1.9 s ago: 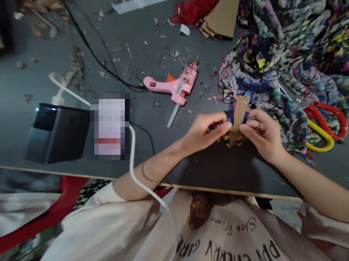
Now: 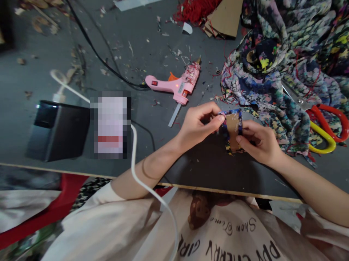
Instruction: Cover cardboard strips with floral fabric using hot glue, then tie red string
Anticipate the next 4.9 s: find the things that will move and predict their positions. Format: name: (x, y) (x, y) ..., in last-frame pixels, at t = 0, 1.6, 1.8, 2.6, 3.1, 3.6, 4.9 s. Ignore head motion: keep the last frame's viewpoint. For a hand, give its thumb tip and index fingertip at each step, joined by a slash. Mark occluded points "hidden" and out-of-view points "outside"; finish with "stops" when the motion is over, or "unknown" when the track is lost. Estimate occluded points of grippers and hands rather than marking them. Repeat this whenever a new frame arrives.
cardboard strip covered in floral fabric: (233, 131) (258, 100) (254, 100) (250, 102) (248, 104) stops
pink hot glue gun: (181, 86) (192, 123) (195, 128) stops
left hand: (230, 116)/(218, 123) (209, 125)/(200, 120) (205, 121)/(198, 124) (204, 123)/(194, 125) (204, 121)/(193, 124) stops
right hand: (236, 138)/(234, 136) (259, 104)/(259, 109) (255, 107)/(256, 106) (246, 115)/(248, 108) (246, 117)/(249, 111) stops

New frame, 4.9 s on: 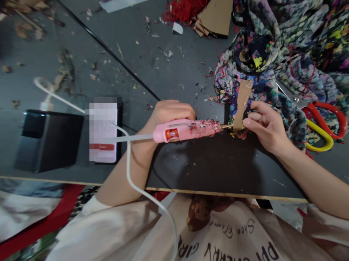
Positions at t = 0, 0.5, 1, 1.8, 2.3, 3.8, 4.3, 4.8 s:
cardboard strip covered in floral fabric: (242, 106) (242, 105) (244, 104) (243, 105) (241, 106) (236, 115) (235, 118) (236, 115)
pink hot glue gun: (188, 130) (188, 131) (189, 132) (187, 131) (187, 130) (183, 125) (178, 120) (179, 122)
left hand: (199, 122)/(190, 128) (198, 122)/(189, 129) (198, 125)/(188, 131) (197, 123)/(188, 129) (198, 121)/(187, 128) (195, 128)/(187, 125) (193, 125)/(186, 119) (195, 127)/(184, 122)
right hand: (241, 120)/(242, 111) (241, 118)/(244, 113) (242, 118)/(246, 113) (242, 119)/(246, 112) (242, 120)/(243, 112) (238, 126)/(235, 119) (236, 129)/(237, 119) (238, 127)/(235, 118)

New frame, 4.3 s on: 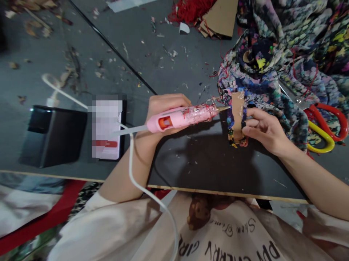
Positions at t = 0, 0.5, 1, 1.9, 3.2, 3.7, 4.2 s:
cardboard strip covered in floral fabric: (237, 117) (239, 115) (239, 115) (236, 119) (237, 118) (237, 118) (250, 124)
pink hot glue gun: (182, 118) (182, 120) (184, 122) (178, 115) (178, 116) (182, 119) (191, 133)
left hand: (196, 124)/(189, 118) (198, 126)/(188, 121) (198, 129)/(187, 123) (197, 117)/(184, 116) (196, 120)/(188, 115) (198, 122)/(191, 116) (198, 121)/(197, 122)
right hand: (239, 129)/(239, 119) (241, 127)/(238, 118) (240, 127)/(240, 118) (236, 132)/(242, 122) (237, 131)/(241, 122) (238, 132)/(241, 122) (246, 117)/(243, 125)

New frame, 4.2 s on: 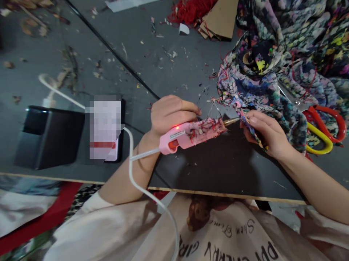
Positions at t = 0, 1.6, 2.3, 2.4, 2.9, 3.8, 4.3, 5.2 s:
cardboard strip covered in floral fabric: (249, 125) (244, 116) (241, 141) (242, 143) (236, 146) (238, 146) (243, 150) (239, 151)
pink hot glue gun: (190, 135) (185, 99) (187, 102) stops
left hand: (198, 123)/(196, 124) (178, 91)/(170, 66) (235, 125)/(232, 129) (232, 123)/(227, 128) (231, 128)/(222, 136) (230, 133)/(226, 141) (232, 133)/(228, 136) (240, 133)/(224, 139)
right hand: (246, 119)/(243, 126) (246, 119)/(243, 115) (235, 138)/(237, 141) (235, 140)/(237, 142) (232, 143)/(226, 136) (233, 142)/(229, 142) (234, 143)/(227, 142) (231, 143)/(238, 152)

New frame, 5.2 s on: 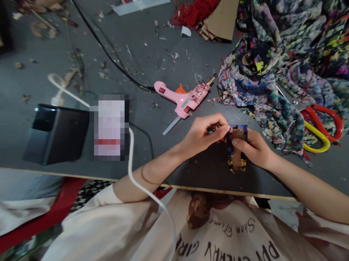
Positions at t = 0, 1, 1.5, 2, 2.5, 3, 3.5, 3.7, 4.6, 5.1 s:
cardboard strip covered in floral fabric: (238, 148) (243, 149) (239, 146) (248, 127) (253, 120) (249, 121) (246, 122) (246, 123) (249, 121) (247, 128)
pink hot glue gun: (188, 100) (188, 100) (188, 100) (187, 102) (181, 118) (192, 125) (191, 126) (191, 126) (190, 125) (187, 129)
left hand: (238, 130)/(223, 137) (234, 128)/(226, 139) (229, 120)/(226, 130) (175, 106)/(189, 89) (195, 106)/(193, 109) (192, 110)/(191, 117) (193, 111)/(190, 118) (194, 111)/(190, 119) (192, 112)/(196, 113) (194, 117)/(193, 121)
right hand: (230, 140)/(237, 150) (232, 141)/(229, 146) (230, 137)/(232, 141) (242, 119)/(241, 122) (246, 114)/(247, 111) (241, 117)/(244, 116) (241, 121)/(241, 119) (241, 121)/(238, 119) (241, 118)/(243, 116) (237, 129)/(234, 127)

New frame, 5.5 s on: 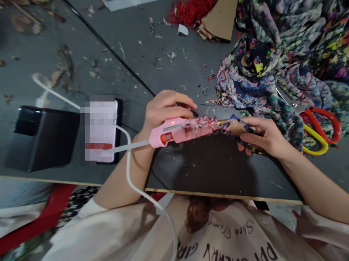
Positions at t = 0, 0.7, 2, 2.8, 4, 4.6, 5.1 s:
pink hot glue gun: (183, 130) (182, 132) (183, 133) (178, 130) (175, 129) (180, 128) (179, 135)
left hand: (192, 119)/(193, 122) (192, 124)/(190, 128) (194, 126)/(188, 129) (192, 121)/(189, 126) (192, 123)/(190, 123) (191, 120)/(190, 123) (191, 125)/(193, 130)

